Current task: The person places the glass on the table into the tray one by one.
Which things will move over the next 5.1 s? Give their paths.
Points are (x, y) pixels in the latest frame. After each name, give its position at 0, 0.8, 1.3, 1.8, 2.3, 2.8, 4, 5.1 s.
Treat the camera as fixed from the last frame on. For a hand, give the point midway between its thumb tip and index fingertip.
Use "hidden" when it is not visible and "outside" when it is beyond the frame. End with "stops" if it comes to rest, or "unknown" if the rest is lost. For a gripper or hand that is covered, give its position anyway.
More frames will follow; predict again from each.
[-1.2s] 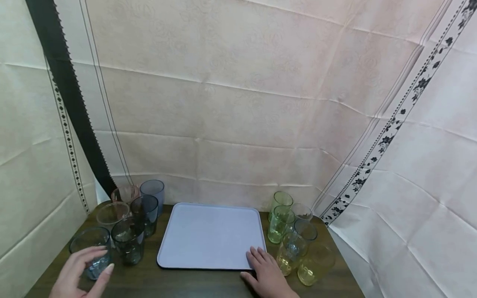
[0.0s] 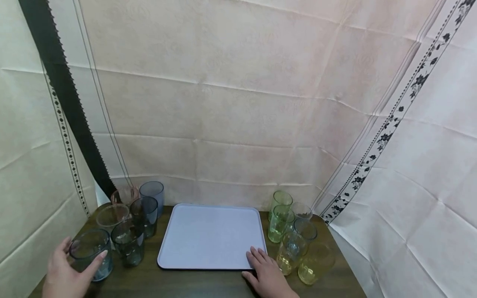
light blue glass: (92, 253) (99, 267) (131, 260) (155, 250) (174, 230) (182, 209) (184, 195) (185, 196)
left hand: (83, 245) (98, 255) (127, 251) (155, 240) (173, 219) (179, 202) (179, 189) (182, 185)

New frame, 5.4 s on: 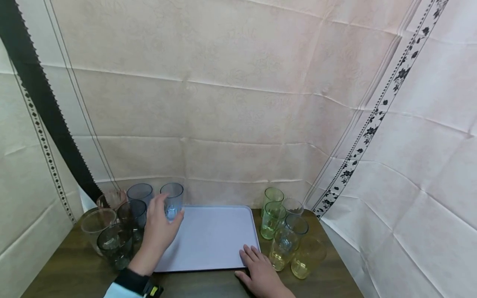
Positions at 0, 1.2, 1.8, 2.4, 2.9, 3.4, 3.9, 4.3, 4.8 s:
dark gray glass: (116, 246) (116, 246) (116, 246) (115, 246) (130, 241) (151, 230) (160, 227) (165, 221) (165, 220)
left hand: (174, 202) (106, 255) (109, 240) (109, 240) (123, 233) (146, 224) (156, 219) (161, 214) (160, 212)

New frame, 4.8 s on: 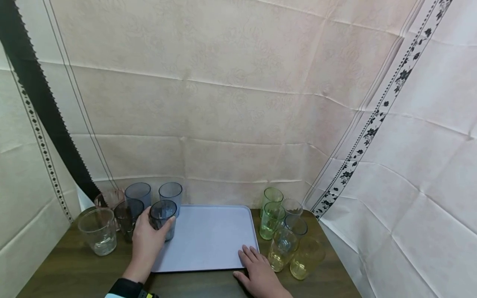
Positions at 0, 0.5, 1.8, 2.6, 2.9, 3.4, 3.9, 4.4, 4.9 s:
clear glass: (98, 231) (98, 231) (98, 231) (98, 231) (100, 230) (100, 231) (100, 235) (114, 236) (146, 238)
left hand: (159, 212) (159, 212) (143, 232) (95, 243) (89, 231) (92, 227) (93, 230) (108, 231) (141, 231)

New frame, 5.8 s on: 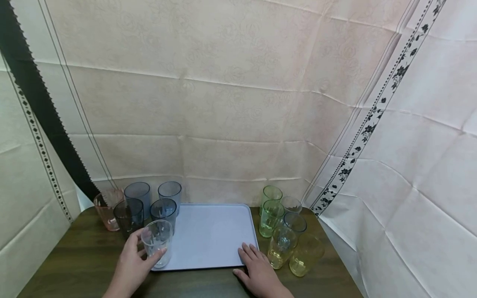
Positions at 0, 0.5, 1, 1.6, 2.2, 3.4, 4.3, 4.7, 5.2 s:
amber yellow glass: (306, 255) (306, 255) (306, 255) (306, 255) (306, 255) (306, 255) (307, 267) (292, 265) (242, 267)
left hand: (155, 238) (155, 239) (156, 252) stops
right hand: (233, 260) (233, 260) (233, 260) (233, 259) (245, 267) (306, 242) (307, 253) (292, 255) (240, 255)

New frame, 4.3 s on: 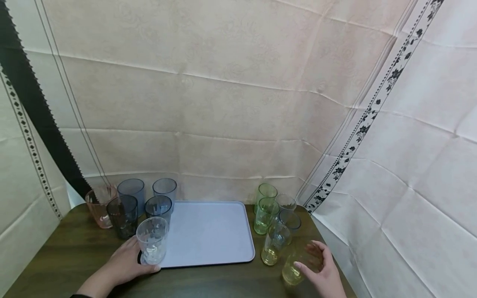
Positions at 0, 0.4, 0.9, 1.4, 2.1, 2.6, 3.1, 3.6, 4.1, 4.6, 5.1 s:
amber yellow glass: (302, 263) (288, 262) (239, 264) (215, 251) (197, 214) (194, 202) (189, 198) stops
right hand: (302, 250) (288, 252) (237, 252) (213, 239) (194, 202) (191, 190) (186, 187) (186, 187) (187, 191) (199, 208) (231, 225)

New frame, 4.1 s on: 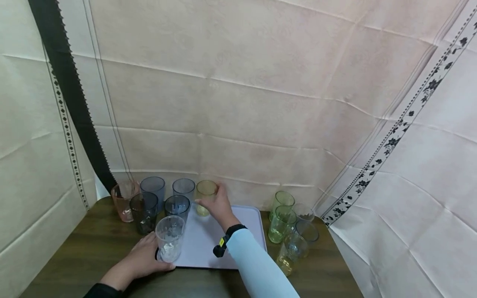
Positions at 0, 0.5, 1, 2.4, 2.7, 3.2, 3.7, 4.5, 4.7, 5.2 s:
pale yellow glass: (291, 252) (291, 252) (291, 252) (290, 254) (290, 254) (288, 252) (274, 244) (221, 224) (213, 221) (206, 215)
right hand: (205, 192) (216, 210) (247, 230) (295, 247) (293, 247) (292, 245) (275, 235) (222, 214) (214, 211) (206, 206)

